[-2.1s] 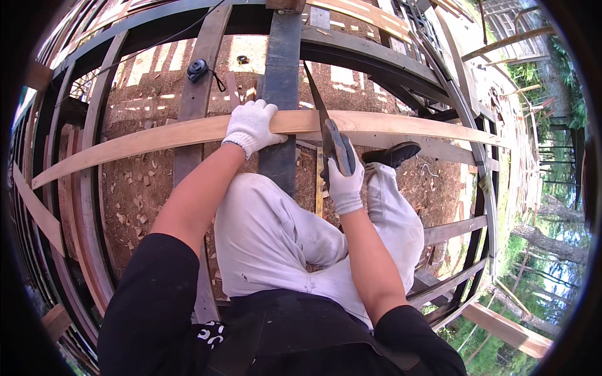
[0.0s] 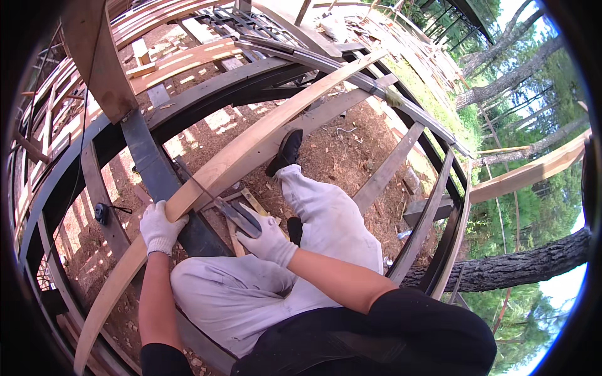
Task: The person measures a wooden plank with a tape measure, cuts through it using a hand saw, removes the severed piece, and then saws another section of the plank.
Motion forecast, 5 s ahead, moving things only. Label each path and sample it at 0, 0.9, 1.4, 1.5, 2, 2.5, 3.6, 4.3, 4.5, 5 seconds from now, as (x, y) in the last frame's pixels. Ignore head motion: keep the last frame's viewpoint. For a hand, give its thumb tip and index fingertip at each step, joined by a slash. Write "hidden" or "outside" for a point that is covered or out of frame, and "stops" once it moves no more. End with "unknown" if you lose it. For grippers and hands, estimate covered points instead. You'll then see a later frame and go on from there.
hand saw: (216, 202) (202, 185) (208, 188) (247, 218) (251, 224) (255, 226) (254, 226) (198, 177) (200, 175) (207, 168)
long light wooden plank: (181, 202) (182, 201) (182, 202) (181, 202) (181, 203) (181, 203) (182, 203) (179, 206) (150, 237) (147, 239)
left hand: (184, 220)/(165, 205) (184, 219)/(165, 206) (186, 219)/(166, 205) (186, 219)/(165, 204) (187, 219)/(166, 205) (188, 220)/(168, 207) (188, 221)/(168, 209) (187, 219)/(166, 205) (189, 216)/(167, 206) (196, 206)/(180, 197)
right hand: (237, 234)/(238, 205) (212, 208)/(214, 184) (226, 214)/(225, 189) (277, 247)/(269, 223) (279, 253)/(271, 225) (288, 256)/(279, 228) (275, 249)/(266, 224) (218, 199)/(217, 177) (217, 192)/(216, 174) (226, 181)/(224, 169)

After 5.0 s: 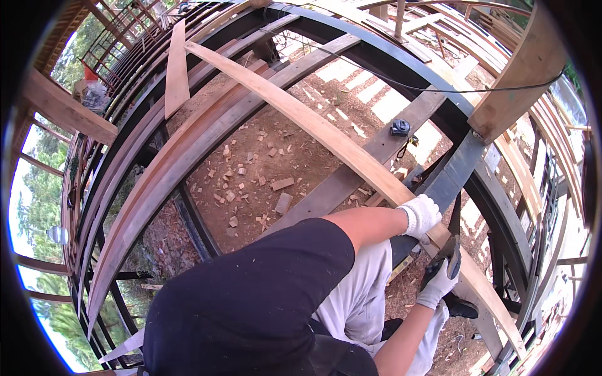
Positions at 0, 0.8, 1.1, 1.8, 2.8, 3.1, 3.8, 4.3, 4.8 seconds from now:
hand saw: (452, 240) (433, 281) (445, 258) (430, 286) (427, 288) (452, 251) (434, 279) (427, 282) (431, 284)
long light wooden plank: (386, 183) (403, 192) (409, 197) (407, 196) (405, 193) (407, 193) (434, 221) (439, 224) (439, 223)
right hand: (443, 261)/(452, 255) (409, 314)/(427, 307) (428, 283)/(449, 277) (408, 317)/(430, 308) (402, 321)/(421, 312) (435, 277)/(453, 269) (401, 307)/(426, 300) stops

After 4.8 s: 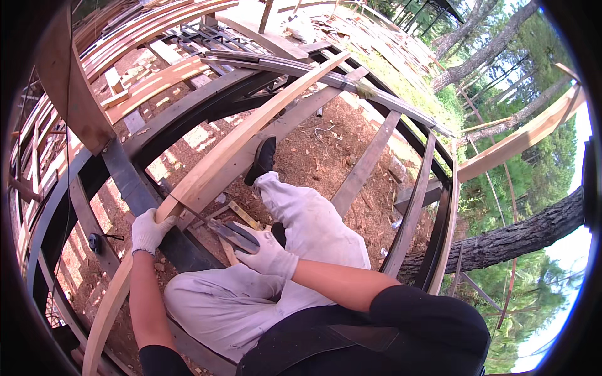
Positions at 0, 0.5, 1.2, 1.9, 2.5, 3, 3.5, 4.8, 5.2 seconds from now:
hand saw: (212, 224) (204, 239) (203, 231) (198, 234) (217, 248) (216, 244) (208, 229) (196, 223) (268, 212)
long light wooden plank: (165, 211) (143, 250) (143, 256) (147, 255) (149, 254) (147, 257) (146, 261) (141, 260) (133, 272)
left hand: (174, 220)/(157, 219) (176, 219)/(159, 217) (182, 222)/(163, 219) (182, 225)/(162, 218) (181, 225)/(162, 218) (182, 226)/(162, 218) (186, 231)/(164, 219) (177, 222)/(156, 211) (174, 221)/(153, 210)
right hand: (235, 254)/(232, 224) (252, 250)/(241, 224) (253, 233)/(249, 215) (248, 246)/(239, 222) (278, 266)/(264, 241) (270, 266)/(263, 241) (263, 265)/(256, 240) (226, 243)/(223, 218) (298, 252)/(297, 222)

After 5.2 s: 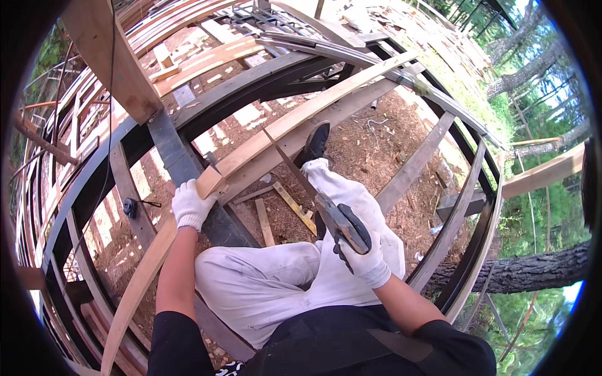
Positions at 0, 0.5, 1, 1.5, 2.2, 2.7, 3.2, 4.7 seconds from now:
hand saw: (318, 199) (372, 198) (345, 153) (179, 171) (154, 151) (156, 151) stops
long light wooden plank: (166, 240) (153, 280) (151, 291) (151, 291) (151, 291) (151, 291) (133, 313) (123, 307)
left hand: (216, 195)/(196, 183) (217, 214)/(204, 198) (185, 304)/(170, 309) (195, 308)/(197, 312) stops
right hand: (340, 245)/(344, 213) (398, 225)/(400, 209) (352, 192)/(350, 157) (213, 182)/(188, 164) (184, 170)/(169, 170) (189, 173)/(177, 160) (225, 227)/(194, 214) (222, 209)/(206, 193)

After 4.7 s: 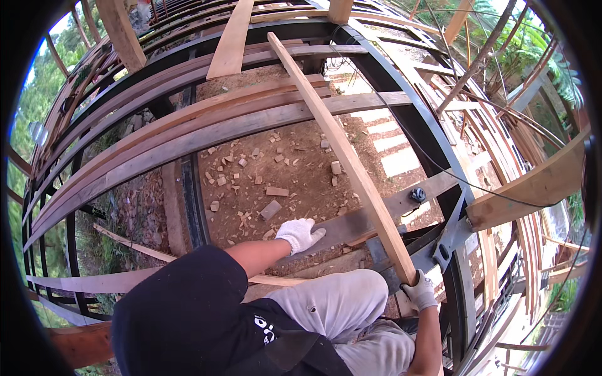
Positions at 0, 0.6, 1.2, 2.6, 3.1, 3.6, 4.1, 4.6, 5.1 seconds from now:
hand saw: (451, 233) (451, 233) (451, 233) (451, 233) (451, 233) (451, 233) (451, 233) (450, 240) (457, 325)
long light wooden plank: (344, 150) (319, 198) (302, 166) (327, 178) (387, 211) (394, 234) (375, 254) (387, 280) (413, 283)
left hand: (323, 231)/(310, 229) (319, 188)/(330, 211) (287, 150)/(338, 183) (323, 170)/(357, 192) (355, 177)/(363, 180) (348, 189)/(357, 164) (351, 189)/(368, 176) (358, 237)/(378, 224) (403, 288)/(416, 275)
right hand: (400, 289)/(413, 276) (351, 348)/(365, 307) (381, 309)/(360, 261) (414, 315)/(372, 267) (415, 351)/(435, 325) (423, 370)/(439, 355) (443, 312)/(449, 302) (434, 260)/(437, 254) (428, 353)/(442, 347)

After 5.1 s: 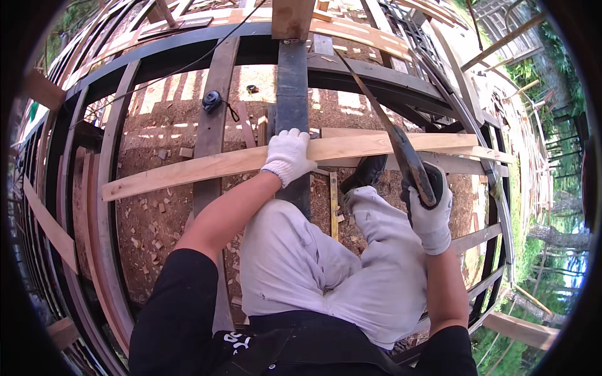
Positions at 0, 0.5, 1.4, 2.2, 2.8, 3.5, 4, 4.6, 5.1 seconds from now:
hand saw: (395, 136) (360, 217) (361, 184) (355, 165) (361, 189) (500, 322) (481, 146) (442, 129) (413, 119)
long light wooden plank: (310, 150) (290, 155) (321, 152) (328, 143) (325, 144) (334, 146) (332, 189) (259, 212) (275, 207)
left hand: (310, 164)/(303, 141) (270, 174)/(262, 148) (320, 166)/(309, 143) (319, 158)/(310, 132) (320, 159)/(311, 135) (320, 165)/(309, 140) (295, 202)/(292, 185) (315, 212)/(302, 195) (308, 208)/(301, 192)
right hand: (407, 191)/(414, 168) (371, 268)/(379, 253) (366, 221)/(377, 214) (357, 206)/(364, 198) (364, 231)/(375, 220) (469, 349)/(476, 347) (479, 178)/(487, 167) (418, 167)/(412, 149) (413, 153)/(403, 140)

